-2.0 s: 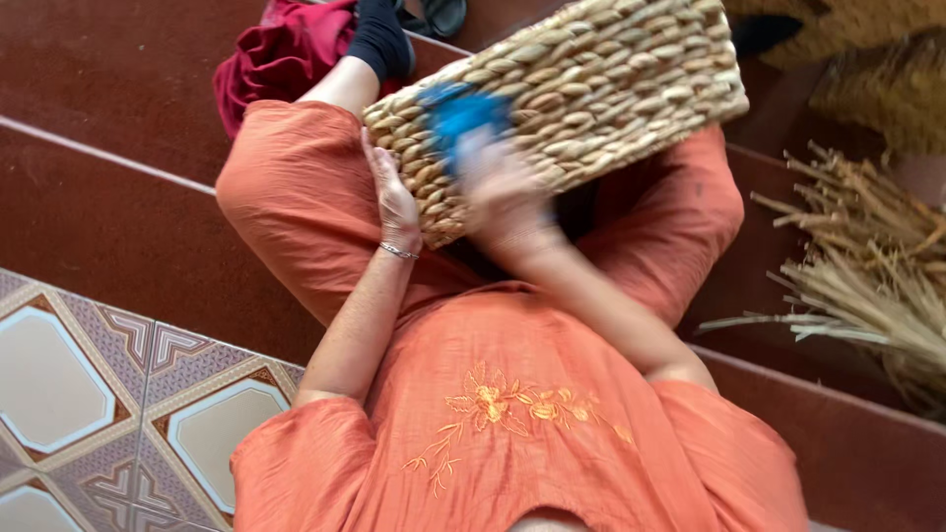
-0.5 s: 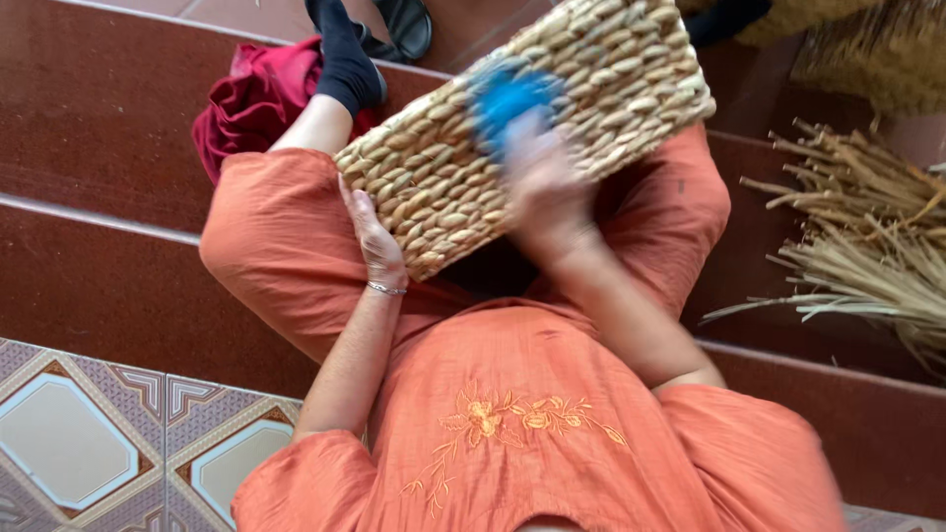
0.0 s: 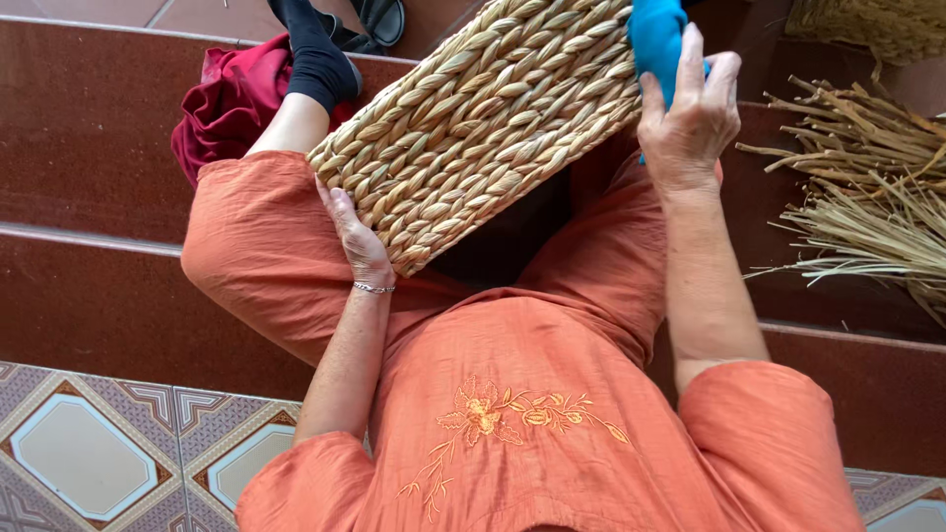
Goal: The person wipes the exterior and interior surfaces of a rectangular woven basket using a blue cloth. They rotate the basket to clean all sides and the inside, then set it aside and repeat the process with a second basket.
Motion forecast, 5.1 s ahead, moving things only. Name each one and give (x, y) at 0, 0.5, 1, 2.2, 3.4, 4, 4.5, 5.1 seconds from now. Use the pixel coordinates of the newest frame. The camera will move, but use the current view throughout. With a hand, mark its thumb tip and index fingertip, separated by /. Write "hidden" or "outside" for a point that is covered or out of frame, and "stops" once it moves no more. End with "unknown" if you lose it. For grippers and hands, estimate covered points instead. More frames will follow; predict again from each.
rectangular woven basket: (485, 121) (497, 114) (501, 108) (580, 2) (576, 31) (564, 16) outside (526, 4)
blue cloth: (658, 44) (423, 165) (723, 16) (516, 57) outside outside (423, 86) outside
left hand: (333, 196)/(320, 171) (326, 200)/(319, 176) (326, 195)/(333, 172) (374, 36)/outside outside outside outside outside
right hand: (640, 79)/(685, 25) (472, 198)/(454, 163) outside (534, 154)/(549, 66) outside outside (474, 157)/(475, 77) outside

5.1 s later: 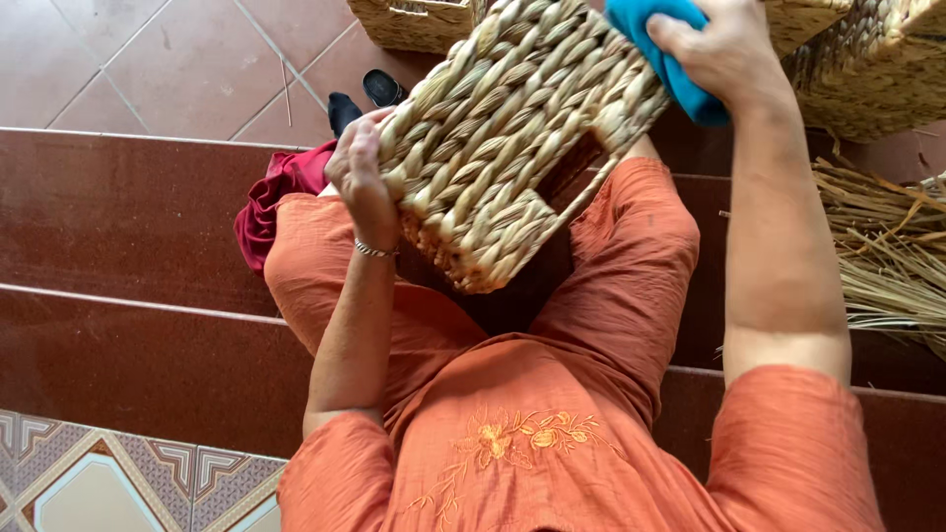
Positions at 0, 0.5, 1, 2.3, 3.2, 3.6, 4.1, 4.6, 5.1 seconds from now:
rectangular woven basket: (514, 140) (520, 155) (492, 185) (524, 200) (534, 203) (531, 218) (518, 216) (505, 220) (532, 199)
blue cloth: (662, 47) (710, 91) (531, 153) (575, 126) (471, 201) (549, 162) (405, 288) (621, 127) (472, 156)
left hand: (365, 126)/(390, 114) (338, 160)/(373, 136) (327, 207)/(350, 196) (353, 248)/(376, 237) (353, 256)/(383, 238) (364, 253)/(377, 245) (341, 254)/(367, 242) (336, 252)/(368, 234) (352, 255)/(378, 239)
right hand: (653, 27)/(673, 16) (708, 93)/(705, 98) (558, 185)/(562, 155) (575, 163)/(596, 149) (491, 233)/(491, 203) (573, 195)/(574, 168) (432, 316)/(420, 288) (627, 122)/(649, 91) (511, 179)/(510, 150)

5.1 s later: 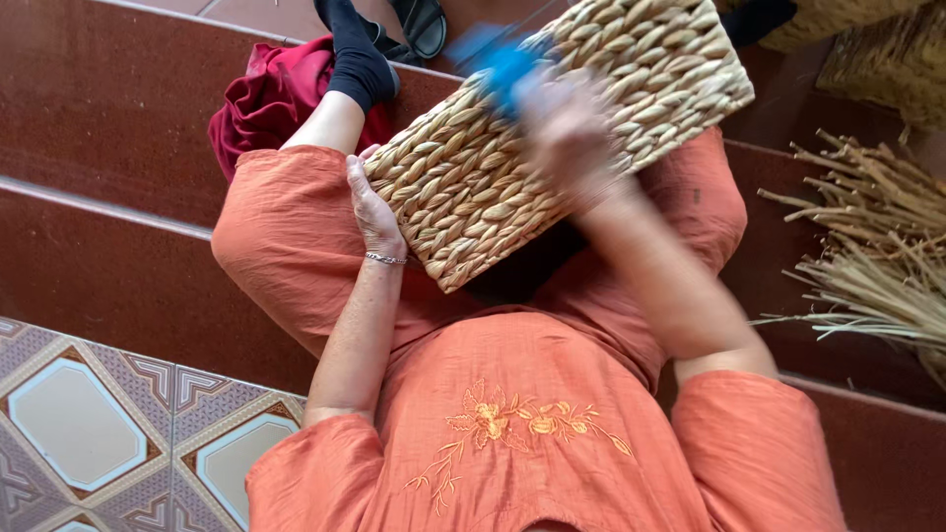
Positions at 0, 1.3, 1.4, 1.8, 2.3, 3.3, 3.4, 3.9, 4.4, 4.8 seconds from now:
rectangular woven basket: (559, 130) (521, 125) (522, 128) (537, 133) (543, 139) (544, 133) (546, 133) (538, 139) (530, 143) (533, 153)
blue cloth: (503, 68) (667, 61) (608, 76) (482, 139) (415, 181) (463, 117) (589, 50) (439, 231) (592, 146) (556, 146)
left hand: (348, 168)/(378, 152) (385, 184)/(387, 178) (379, 189)/(398, 177) (384, 186)/(408, 174) (380, 191)/(399, 177) (397, 196)/(416, 182) (396, 193)/(415, 178) (382, 190)/(407, 178) stops
right hand: (543, 105)/(549, 68) (651, 108)/(699, 49) (581, 132)/(615, 78) (527, 171)/(505, 149) (447, 216)/(427, 178) (506, 156)/(481, 115) (599, 91)/(611, 40) (466, 261)/(445, 233) (585, 194)/(604, 156) (583, 185)/(582, 145)

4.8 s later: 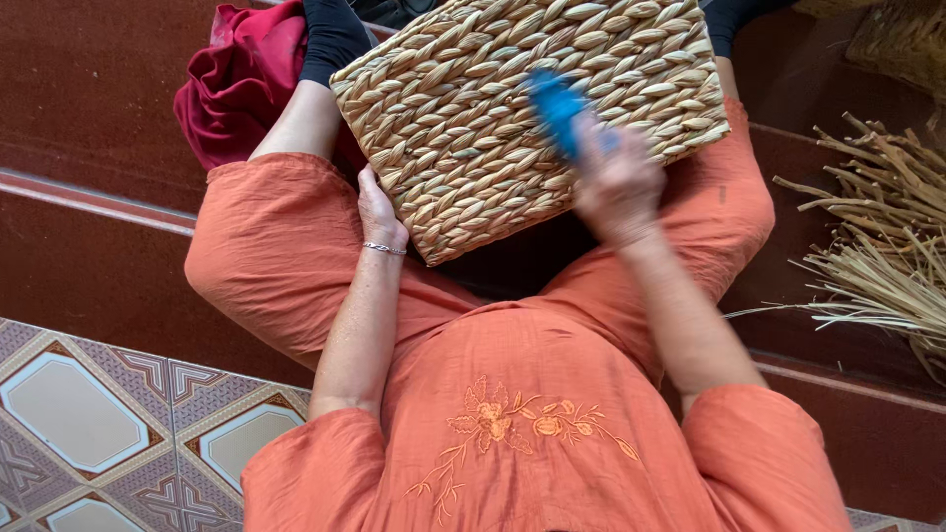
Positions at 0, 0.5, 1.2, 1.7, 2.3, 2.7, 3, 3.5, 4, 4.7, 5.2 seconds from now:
rectangular woven basket: (532, 112) (530, 102) (568, 76) (575, 65) (587, 53) (587, 51) (570, 66) (557, 84) (554, 80) (557, 66) (558, 58)
blue cloth: (559, 112) (714, 18) (813, 50) (454, 89) outside (434, 106) outside (490, 115) (454, 146) outside (783, 36)
left hand: (367, 159)/(392, 147) (328, 109)/(369, 91) (395, 154)/(369, 126) (387, 165)/(393, 141) (398, 150)/(397, 120) (393, 154)/(400, 126) (394, 155)/(392, 127) (369, 166)/(383, 137) (369, 170)/(382, 140) (333, 70)/(350, 63) (436, 157)/(433, 174)
right hand: (586, 155)/(587, 113) outside (821, 39)/(817, 24) (483, 138)/(485, 93) outside (477, 147)/(470, 104) outside (540, 170)/(536, 125) (489, 192)/(486, 149) outside (805, 19)/(802, 9)

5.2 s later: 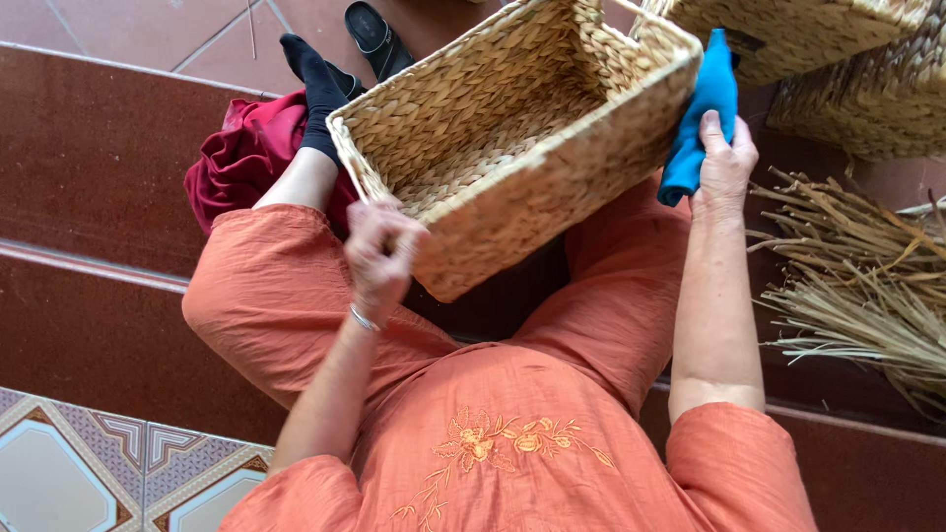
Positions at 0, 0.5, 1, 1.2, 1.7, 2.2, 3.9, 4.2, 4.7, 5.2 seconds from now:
rectangular woven basket: (517, 140) (526, 154) (510, 161) (514, 168) (510, 153) (525, 163) (515, 172) (518, 173) (533, 159) (527, 178)
blue cloth: (704, 118) (464, 247) (670, 93) (675, 115) (483, 272) (558, 58) (609, 79) (695, 141) (361, 209) (537, 269)
left hand: (416, 222)/(413, 237) (467, 271)/(449, 268) (429, 258)/(398, 234) (436, 255)/(413, 244) (423, 256)/(394, 213) (443, 271)/(418, 242) (442, 265)/(413, 248) (421, 241)/(422, 238) (334, 221)/(379, 196) (429, 229)/(383, 200)
right hand: (716, 105)/(714, 98) (471, 289)/(476, 245) (664, 123)/(702, 85) (661, 143)/(699, 106) (496, 307)/(490, 264) (543, 25)/outside (621, 40)/(652, 18) (687, 133)/(720, 126) (398, 240)/(370, 201) (581, 280)/(550, 262)

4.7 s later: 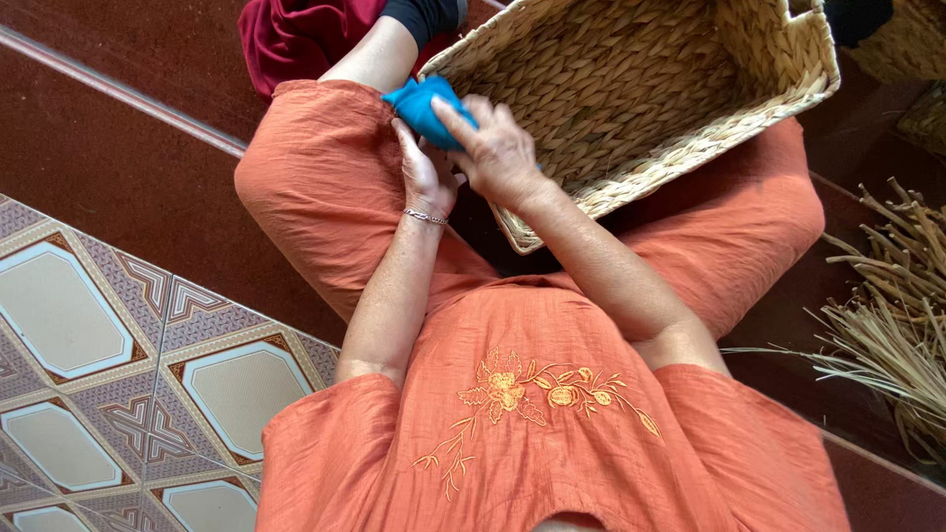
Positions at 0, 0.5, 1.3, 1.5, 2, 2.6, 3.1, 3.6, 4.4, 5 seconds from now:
rectangular woven basket: (628, 100) (616, 122) (586, 135) (570, 143) (596, 141) (597, 149) (595, 91) (575, 99) (584, 87) (598, 37)
blue cloth: (429, 111) (597, 227) (702, 172) (701, 177) (701, 182) (700, 192) (684, 181) (680, 168) (679, 161) (800, 78)
left hand: (388, 114)/(441, 96) (490, 151)/(446, 103) (516, 233)/(507, 234) (517, 229)/(510, 231) (589, 174)/(585, 184) (582, 197)/(589, 195) (576, 199)/(572, 196) (584, 186)/(584, 183) (563, 127)/(554, 125) (561, 173)/(548, 178)
right hand: (459, 157)/(442, 103) (641, 252)/(615, 224) (708, 208)/(731, 164) (705, 211)/(728, 171) (705, 216)/(728, 170) (701, 226)/(728, 181) (685, 217)/(715, 168) (679, 202)/(708, 156) (680, 194)/(708, 148) (778, 88)/(851, 32)

